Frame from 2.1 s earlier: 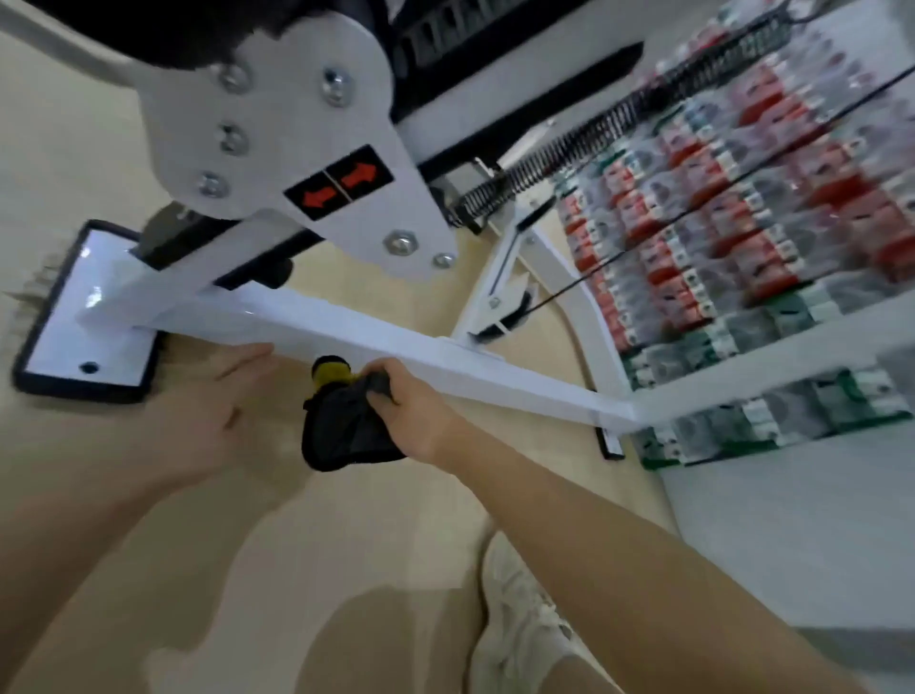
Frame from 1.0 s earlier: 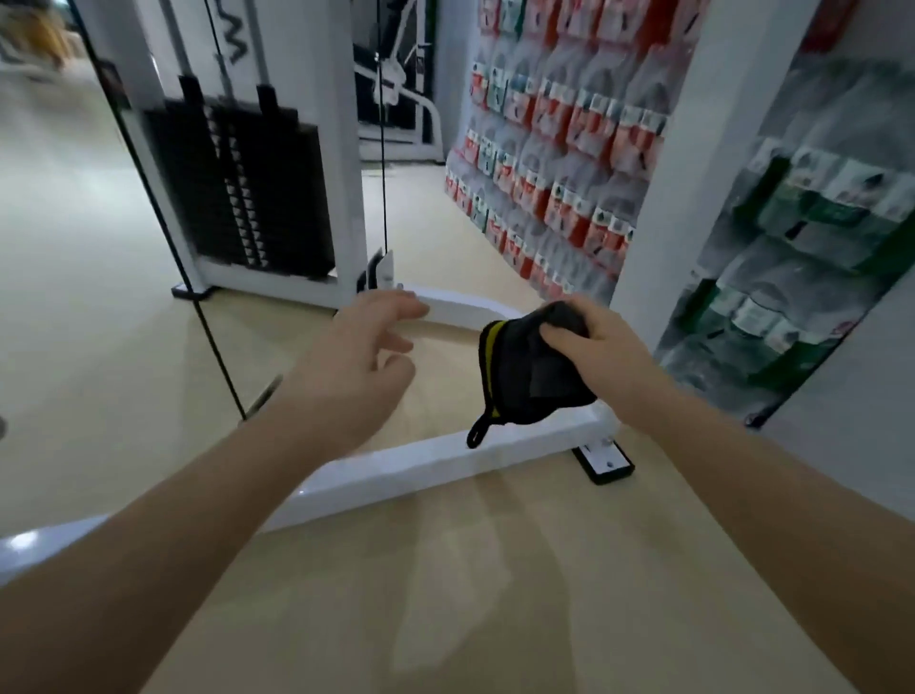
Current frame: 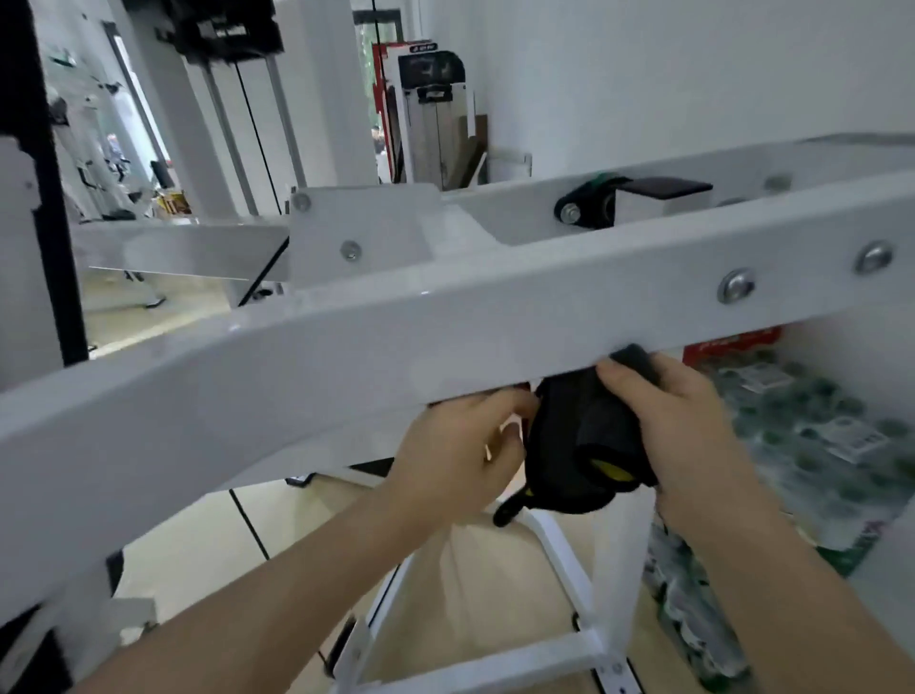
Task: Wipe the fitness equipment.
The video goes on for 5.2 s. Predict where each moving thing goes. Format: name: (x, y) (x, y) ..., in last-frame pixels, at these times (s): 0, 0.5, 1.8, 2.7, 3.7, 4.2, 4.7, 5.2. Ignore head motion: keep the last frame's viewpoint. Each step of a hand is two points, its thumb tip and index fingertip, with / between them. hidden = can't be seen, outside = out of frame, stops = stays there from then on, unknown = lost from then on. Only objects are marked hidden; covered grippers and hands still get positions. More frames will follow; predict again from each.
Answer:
yellow and dark gray towel: (583, 436) (677, 250) outside hidden hidden hidden hidden hidden
left hand: (516, 423)/(542, 410) (436, 377)/(395, 304) unknown
right hand: (596, 359)/(591, 365) (500, 213)/(529, 215) outside unknown

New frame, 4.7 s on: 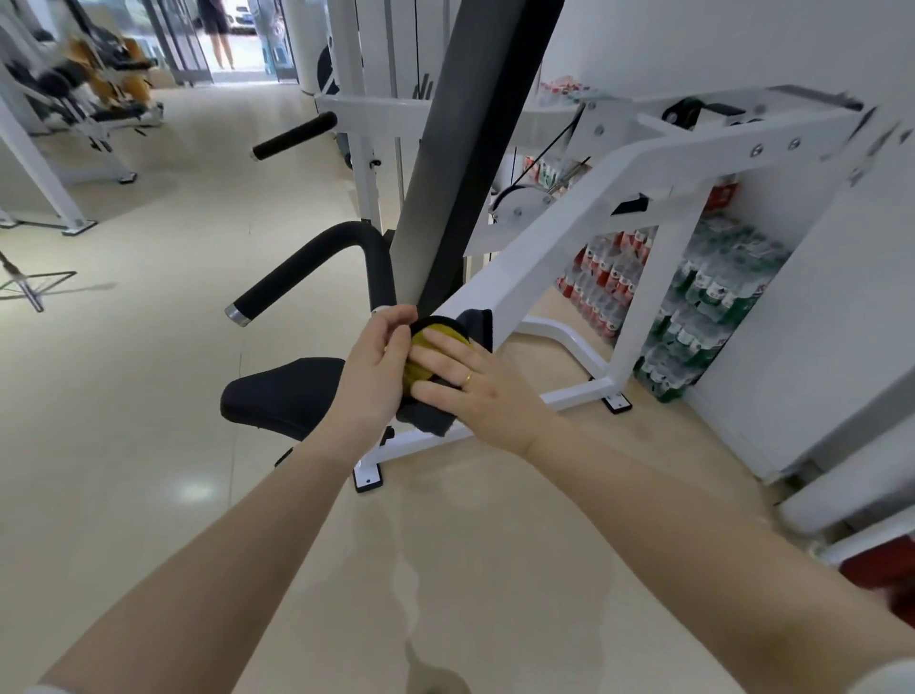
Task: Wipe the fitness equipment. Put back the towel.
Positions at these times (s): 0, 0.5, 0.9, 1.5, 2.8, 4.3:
yellow and dark gray towel: (433, 365) (543, 491) (425, 546) (112, 503) (94, 203) (318, 80)
left hand: (401, 325)/(419, 306) (407, 485)/(426, 455) (420, 519)/(428, 498) (86, 453)/(100, 433) (76, 191)/(76, 202) (325, 68)/(330, 63)
right hand: (429, 386)/(408, 380) (537, 462)/(540, 446) (434, 499)/(415, 493) (156, 504)/(130, 477) (111, 175)/(112, 174) (325, 66)/(326, 65)

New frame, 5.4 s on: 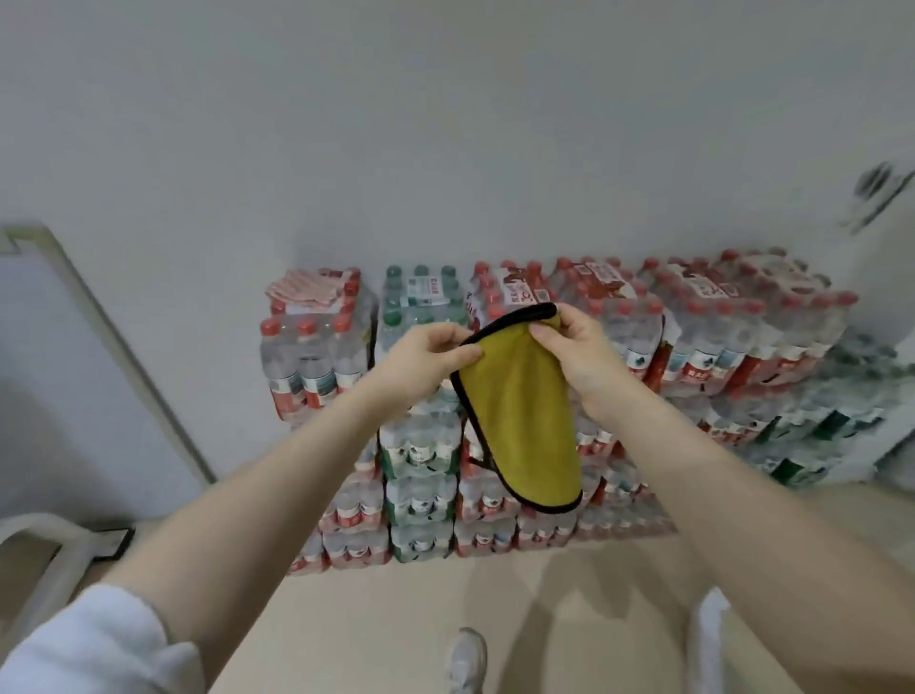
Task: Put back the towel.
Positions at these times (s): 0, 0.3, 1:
yellow and dark gray towel: (520, 408) (535, 207) (528, 280)
left hand: (480, 352)/(479, 361) (524, 169)/(528, 176) (519, 253)/(516, 237)
right hand: (530, 322)/(520, 314) (568, 167)/(562, 159) (541, 260)/(540, 249)

